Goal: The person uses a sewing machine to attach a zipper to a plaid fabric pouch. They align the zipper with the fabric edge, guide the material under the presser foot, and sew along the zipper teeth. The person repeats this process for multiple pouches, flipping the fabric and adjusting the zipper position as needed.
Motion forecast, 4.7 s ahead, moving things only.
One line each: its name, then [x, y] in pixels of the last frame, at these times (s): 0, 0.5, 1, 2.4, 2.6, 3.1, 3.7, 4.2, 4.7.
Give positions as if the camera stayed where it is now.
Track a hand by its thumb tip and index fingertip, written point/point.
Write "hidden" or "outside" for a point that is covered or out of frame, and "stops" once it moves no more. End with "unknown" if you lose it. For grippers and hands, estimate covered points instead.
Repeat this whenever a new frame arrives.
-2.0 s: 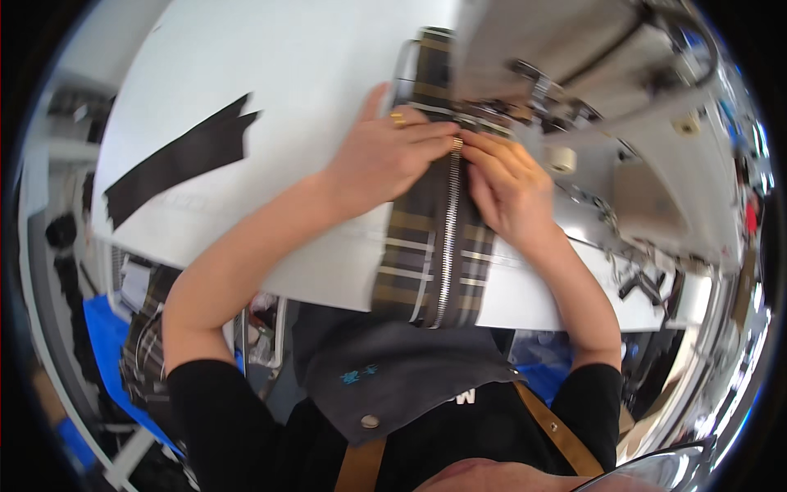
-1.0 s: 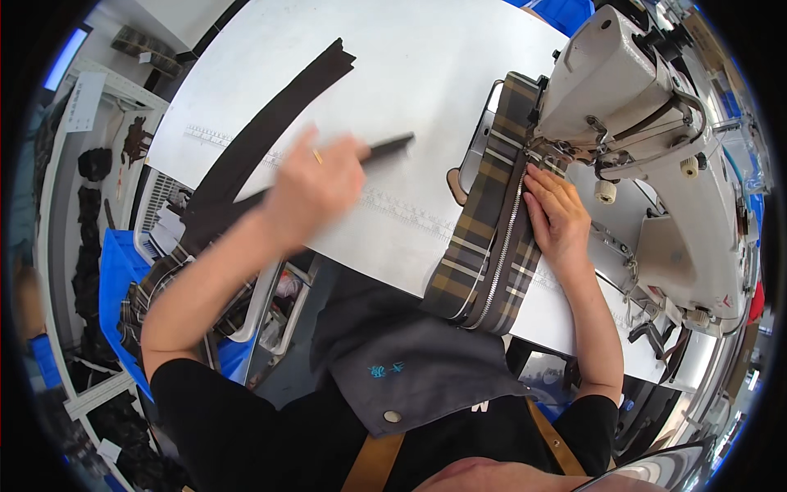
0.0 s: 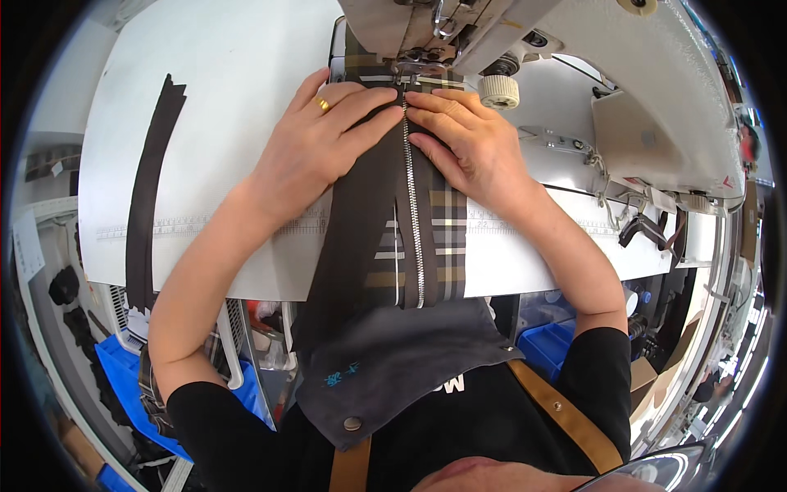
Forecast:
metal zipper with dark tape: [413, 203] [414, 199] [415, 198] [417, 199] [417, 200] [414, 198] [399, 197] [403, 198] [407, 197]
dark fabric strip: [357, 221] [359, 211] [359, 210] [360, 211] [359, 209] [357, 207] [348, 200] stops
left hand: [356, 143]/[388, 112] [367, 131]/[394, 111] [369, 130]/[394, 111] [380, 156]/[403, 108] [380, 151]/[403, 103] [383, 157]/[401, 104] [373, 159]/[394, 104] [367, 148]/[395, 104] [352, 136]/[392, 103]
right hand: [417, 137]/[416, 115] [421, 141]/[417, 116] [419, 145]/[416, 117] [418, 137]/[417, 96] [420, 130]/[417, 91] [735, 180]/[751, 168] [747, 189]/[745, 181] [746, 193]/[745, 186] [430, 140]/[427, 98]

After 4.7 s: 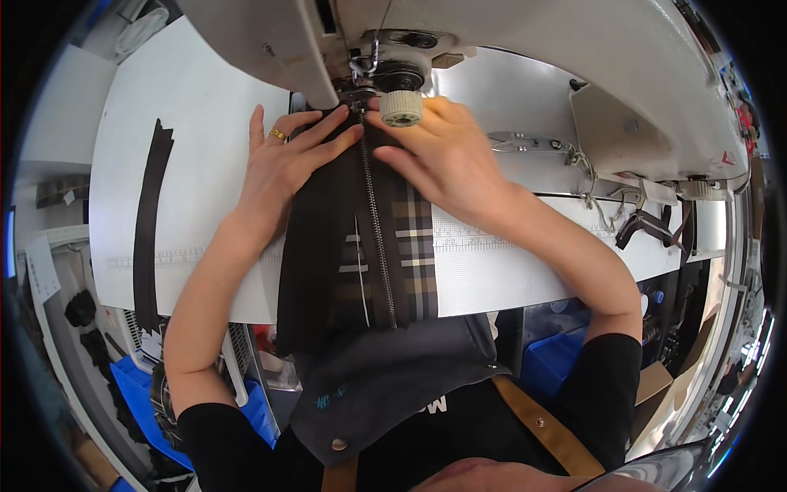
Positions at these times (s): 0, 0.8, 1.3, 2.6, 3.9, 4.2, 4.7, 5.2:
dark fabric strip: [317, 228] [315, 228] [315, 233] [318, 233] [328, 236] [331, 236] [330, 237] [326, 233]
left hand: [321, 166]/[354, 130] [324, 171]/[351, 132] [331, 171]/[355, 132] [333, 172]/[360, 131] [341, 174]/[366, 134] [339, 174]/[367, 134] [328, 172]/[362, 137] [331, 159]/[362, 127]
right hand: [389, 162]/[380, 121] [366, 165]/[368, 120] [368, 162]/[369, 119] [739, 174]/[729, 148] [436, 104]/[448, 102] [427, 116]/[423, 104] [399, 135]/[371, 118] [409, 136]/[374, 110]

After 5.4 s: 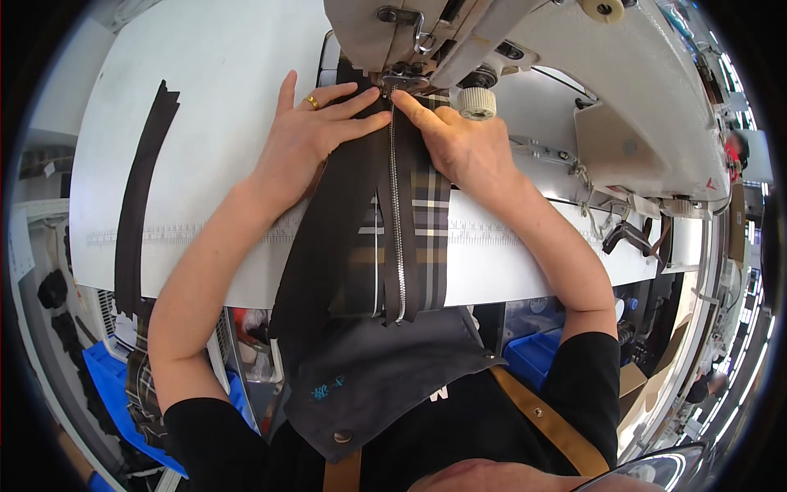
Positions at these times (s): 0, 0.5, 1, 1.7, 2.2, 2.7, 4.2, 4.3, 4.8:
plaid fabric panel: [412, 203] [419, 209] [415, 218] [424, 226] [423, 232] [423, 237] stops
metal zipper with dark tape: [397, 207] [402, 215] [421, 227] [406, 227] [405, 230] [402, 233] [389, 231] stops
dark fabric strip: [334, 215] [351, 221] [347, 221] [357, 231] [358, 234] stops
left hand: [350, 139]/[384, 117] [335, 301]/[352, 272] [332, 290]/[351, 265] [365, 307]/[370, 281] [352, 302]/[369, 280] [349, 306]/[366, 280] [352, 304]/[365, 281] [354, 305]/[367, 280] [358, 309]/[373, 285]
right hand: [428, 128]/[402, 99] [429, 310]/[407, 295] [442, 309]/[421, 300] [404, 319]/[384, 298] [420, 321]/[407, 314] [418, 334]/[403, 321] [397, 323]/[380, 308] [398, 324]/[382, 310] [400, 330]/[389, 314]

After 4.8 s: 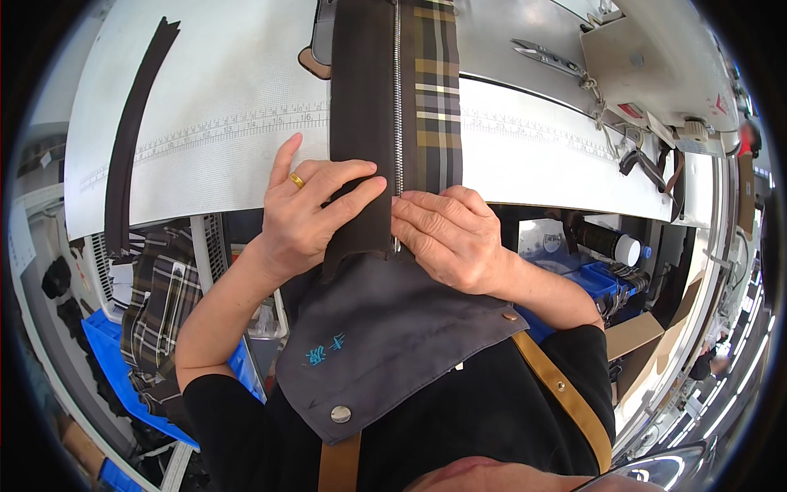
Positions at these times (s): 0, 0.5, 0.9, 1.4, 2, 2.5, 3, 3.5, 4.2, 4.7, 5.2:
plaid fabric panel: [428, 129] [428, 125] [427, 101] [427, 101] [428, 102] [429, 103] [428, 97] [427, 92] [407, 108] [397, 99] [395, 91]
metal zipper with dark tape: [398, 125] [397, 122] [395, 104] [395, 108] [395, 105] [395, 112] [397, 107] [397, 98] [395, 64] [395, 33] [395, 22]
dark fabric strip: [362, 129] [361, 125] [361, 108] [360, 110] [361, 109] [361, 112] [361, 108] [363, 103] [360, 68] [360, 22] [358, 6]
left hand: [361, 208]/[378, 181] [347, 207]/[374, 184] [340, 217]/[367, 191] [368, 63]/[380, 42] [383, 42]/[400, 24] [369, 79]/[377, 43] [365, 75]/[375, 34] [370, 71]/[380, 31] [368, 69]/[381, 21] [369, 69]/[384, 22] [369, 55]/[384, 34]
right hand: [409, 237]/[396, 214] [415, 240]/[400, 217] [410, 218]/[391, 184] [410, 219]/[390, 190] [420, 225]/[393, 202] [423, 226]/[394, 204] [417, 219]/[394, 189] [415, 192]/[396, 149] [411, 144]/[396, 100] [405, 81]/[394, 47] [417, 70]/[396, 45]

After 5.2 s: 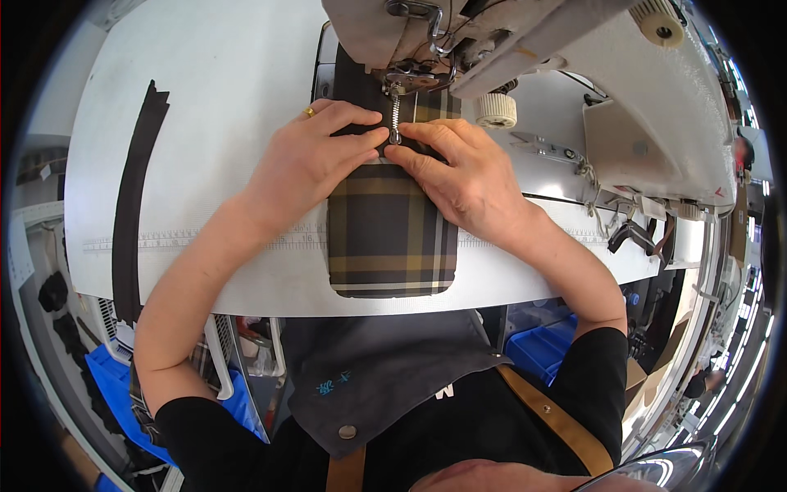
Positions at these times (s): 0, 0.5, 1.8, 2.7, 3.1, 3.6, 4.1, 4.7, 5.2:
plaid fabric panel: [393, 197] [390, 171] [387, 167] [386, 153] [383, 152] [387, 150] [385, 150] [382, 156] [382, 169]
metal zipper with dark tape: [395, 117] [397, 100] [399, 102] hidden hidden hidden hidden hidden [397, 100]
dark fabric strip: [357, 96] [354, 72] [356, 69] [357, 65] hidden hidden hidden hidden [355, 69]
left hand: [368, 155]/[383, 131] [369, 120]/[385, 102] [368, 122]/[378, 107] [376, 98]/[374, 92] [371, 99]/[373, 95] [371, 95]/[374, 93] [375, 95]/[375, 92] [375, 98]/[375, 95] [362, 118]/[379, 111]
right hand: [416, 171]/[395, 147] [425, 144]/[405, 121] [409, 125]/[406, 109] [381, 217]/[382, 191] [384, 214]/[380, 201] [394, 226]/[387, 209] [390, 231]/[386, 211] [361, 234]/[346, 160] [434, 134]/[405, 112]

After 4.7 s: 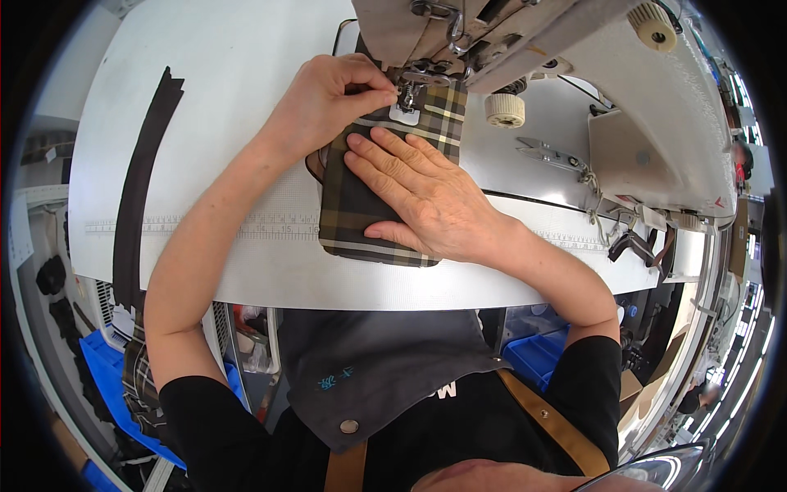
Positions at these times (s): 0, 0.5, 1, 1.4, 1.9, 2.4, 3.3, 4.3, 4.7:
plaid fabric panel: [391, 154] [390, 167] [389, 167] [390, 169] [392, 154] [395, 151] [395, 147] [402, 141] [386, 147]
left hand: [386, 97]/[387, 95] [372, 116]/[390, 110] [362, 115]/[385, 110] [365, 114]/[386, 112] [368, 101]/[388, 99] [371, 97]/[390, 95] [365, 98]/[383, 97] [354, 92]/[380, 83] [364, 31]/[376, 17]
right hand: [366, 230]/[355, 156] [442, 136]/[415, 112] [439, 141]/[406, 117] [438, 142]/[408, 118] [438, 133]/[409, 105] [440, 134]/[415, 105] [743, 196]/[729, 187] [711, 258]/[715, 231] [420, 234]/[414, 183]

